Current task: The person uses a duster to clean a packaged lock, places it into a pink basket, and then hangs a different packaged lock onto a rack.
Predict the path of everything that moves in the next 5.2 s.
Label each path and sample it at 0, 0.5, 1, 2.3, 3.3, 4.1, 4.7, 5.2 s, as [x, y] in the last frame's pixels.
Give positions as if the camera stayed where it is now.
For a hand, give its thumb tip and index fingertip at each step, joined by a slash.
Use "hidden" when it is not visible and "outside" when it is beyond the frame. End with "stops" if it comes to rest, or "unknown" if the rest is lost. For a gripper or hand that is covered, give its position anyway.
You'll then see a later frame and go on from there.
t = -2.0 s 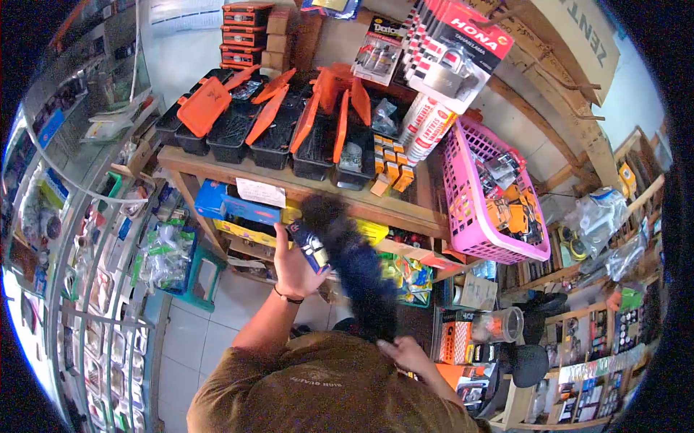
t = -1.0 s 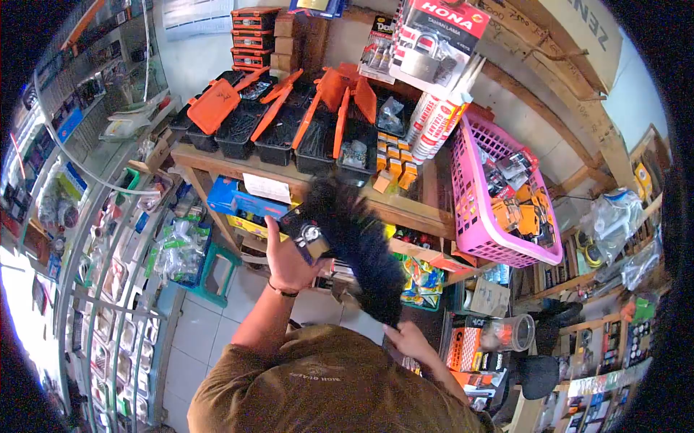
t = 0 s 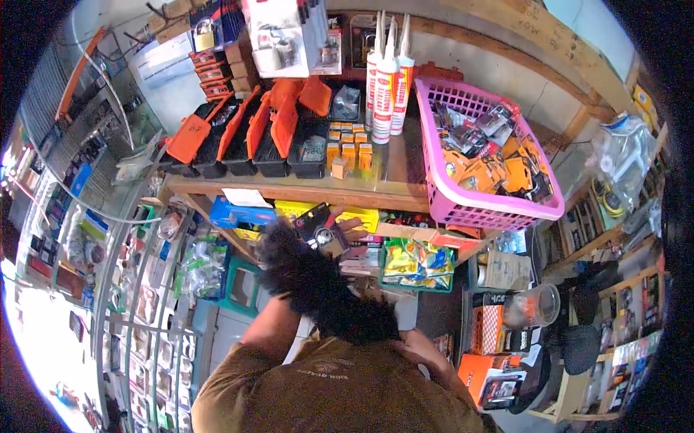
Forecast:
black feather duster with pink handle: [329, 298] [350, 278] [381, 253] [382, 259] [346, 294] [362, 276] [386, 257] [386, 259]
brass padlock on dark blue card: [323, 234] [329, 234] [336, 235] [329, 226] [339, 229] [342, 206] [333, 232] [332, 233]
left hand: [291, 214]/[345, 207] [273, 215]/[342, 200] [298, 204]/[359, 195] [298, 204]/[353, 192] [297, 206]/[358, 199] [302, 203]/[367, 197] [292, 207]/[359, 196] [299, 208]/[357, 197]
right hand: [389, 341]/[397, 339] [394, 339]/[398, 335] [400, 335]/[405, 336] [406, 335]/[412, 341] [402, 341]/[406, 346] [407, 340]/[418, 349] [404, 342]/[413, 353] [402, 342]/[411, 351]

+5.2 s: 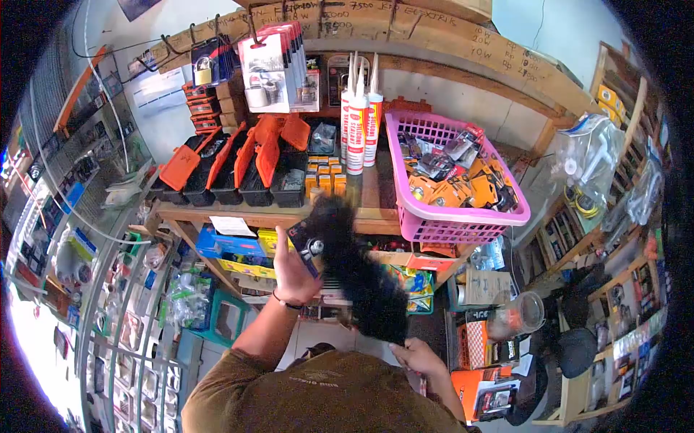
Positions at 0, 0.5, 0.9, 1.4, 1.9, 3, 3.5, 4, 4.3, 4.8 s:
black feather duster with pink handle: [362, 277] [350, 286] [338, 296] [334, 280] [390, 241] [307, 278] [286, 284] [285, 279] [311, 248] [328, 248]
brass padlock on dark blue card: [310, 247] [299, 239] [318, 225] [300, 204] [299, 234] [254, 219] [229, 230] [237, 233] [232, 240] [246, 235]
left hand: [281, 225]/[331, 215] [280, 222]/[332, 211] [280, 220]/[334, 213] [267, 206]/[318, 199] [285, 223]/[297, 222] [222, 214]/[255, 195] [197, 223]/[228, 200] [203, 227]/[234, 204] [204, 224]/[231, 202] [215, 217]/[255, 195]
right hand: [384, 354]/[394, 363] [387, 351]/[398, 363] [383, 359]/[397, 368] [376, 342]/[391, 356] [389, 334]/[378, 350] [355, 333]/[362, 327] [344, 334]/[338, 313] [339, 330]/[337, 309] [349, 327]/[351, 306] [361, 328]/[363, 314]

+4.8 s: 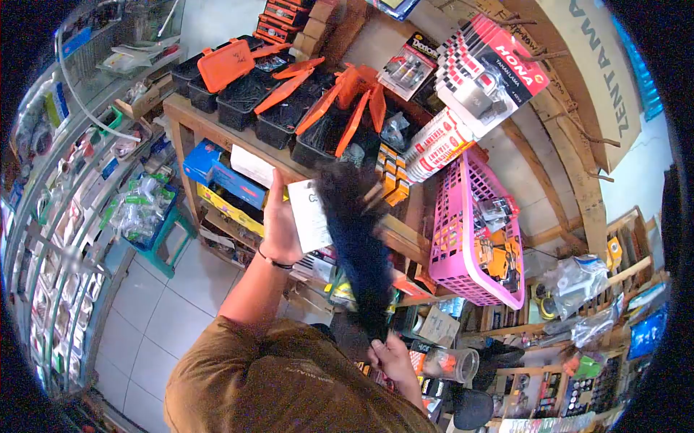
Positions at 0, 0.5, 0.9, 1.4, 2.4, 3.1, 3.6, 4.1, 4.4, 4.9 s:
black feather duster with pink handle: [361, 251] [360, 253] [302, 282] [301, 287] [322, 284] [354, 251] [351, 241] [355, 241] [342, 255] [370, 251]
brass padlock on dark blue card: [310, 215] [306, 220] [304, 218] [301, 220] [310, 222] [291, 220] [282, 215] [281, 215] [284, 229] [336, 230]
left hand: [275, 168]/[346, 172] [266, 175]/[335, 176] [260, 177]/[330, 178] [260, 179]/[330, 179] [273, 185]/[336, 186] [255, 177]/[321, 173] [248, 175]/[305, 165] [241, 174]/[309, 168] [254, 183]/[316, 177] [301, 179]/[369, 179]
right hand: [369, 348]/[368, 331] [367, 345]/[363, 335] [361, 350]/[359, 342] [364, 355]/[361, 346] [372, 354]/[369, 339] [366, 347]/[365, 332] [367, 338]/[364, 336] [370, 336]/[367, 336] [368, 341]/[365, 336] [396, 347]/[388, 331]

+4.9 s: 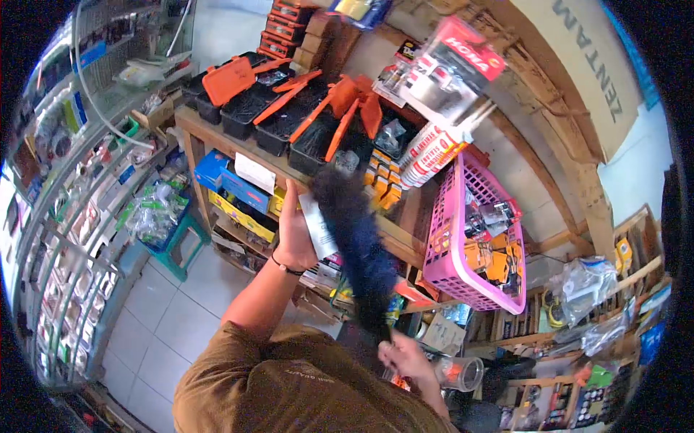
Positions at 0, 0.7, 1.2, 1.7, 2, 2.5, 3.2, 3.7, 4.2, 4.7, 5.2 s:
black feather duster with pink handle: [360, 251] [389, 223] [396, 160] [399, 164] [399, 164] [399, 164] [399, 164] [399, 164] [399, 164] [399, 164] [399, 179]
brass padlock on dark blue card: [317, 225] [323, 238] [289, 225] outside outside outside hidden hidden hidden outside outside
brass padlock on dark blue card: hidden hidden hidden hidden hidden hidden [520, 205] [509, 192] [500, 182] [381, 254] [304, 268]
left hand: [285, 180]/[348, 179] [309, 205]/[336, 213] [288, 218]/[290, 209] outside outside outside [495, 224]/[500, 222] [470, 209]/[479, 203] [486, 189]/[481, 181] [358, 217]/[393, 238] [268, 237]/[317, 250]
right hand: [383, 346]/[378, 330] [398, 305]/[405, 279] [380, 197]/[401, 177] [374, 72]/outside [363, 6]/outside [357, 16]/[369, 1] [498, 235]/[500, 233] [455, 189]/[466, 183] [490, 195]/[510, 184] [406, 285]/[419, 247] [378, 255]/[371, 258]

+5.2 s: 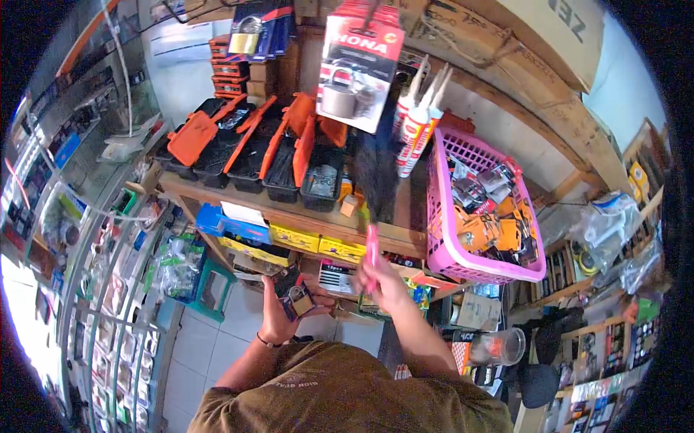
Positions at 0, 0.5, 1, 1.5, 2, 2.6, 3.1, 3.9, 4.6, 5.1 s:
black feather duster with pink handle: [377, 179] [356, 296] [351, 297] [360, 289] [358, 291] [308, 311] [311, 292] [375, 269] [395, 280] [397, 271]
brass padlock on dark blue card: [295, 297] [309, 287] [324, 276] [340, 265] [342, 262] [314, 246] [326, 243] [346, 239] [395, 247] [419, 248]
left hand: [260, 275]/[309, 274] [295, 238]/[344, 233] [303, 230]/[354, 225] [303, 229]/[359, 225] [307, 229]/[360, 223] [275, 226]/[331, 218] [251, 231]/[294, 212] [305, 203]/[364, 202] [379, 208]/[428, 213] [410, 210]/[458, 224]
right hand: [369, 264]/[364, 268] [389, 355]/[382, 360] [389, 359]/[396, 365] [388, 358]/[396, 361] [389, 359]/[392, 361] [374, 358]/[372, 361] [351, 367]/[362, 368] [383, 337]/[375, 321] [404, 345]/[410, 316] [406, 348]/[418, 316]

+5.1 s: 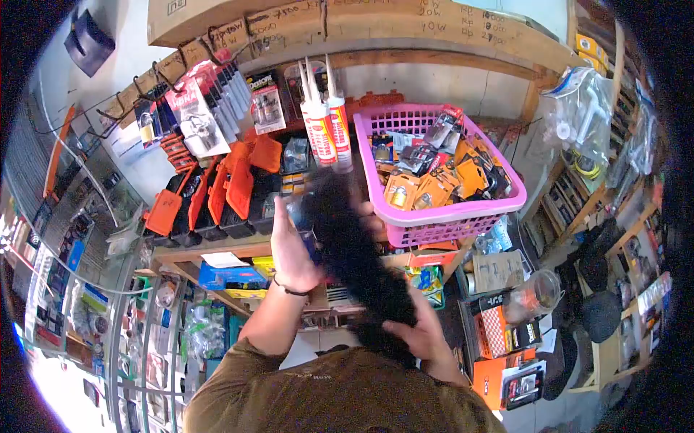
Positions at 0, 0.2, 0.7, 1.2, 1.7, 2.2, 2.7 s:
black feather duster with pink handle: [354, 260] [324, 280] [323, 277] [314, 283] [305, 295] [313, 287] [329, 276]
brass padlock on dark blue card: [307, 225] [335, 221] [337, 223] [324, 226] [305, 227] [292, 224] [279, 223]
left hand: [286, 196]/[349, 187] [293, 195]/[356, 189] [288, 190]/[354, 181] [279, 193]/[349, 185] [258, 202]/[330, 189] [240, 210]/[314, 190] [240, 211]/[312, 186]
right hand: [375, 333]/[378, 296] [370, 337]/[374, 293] [375, 341]/[366, 304] [367, 341]/[356, 304] [364, 342]/[350, 302] [370, 335]/[355, 305] [374, 344]/[358, 312]

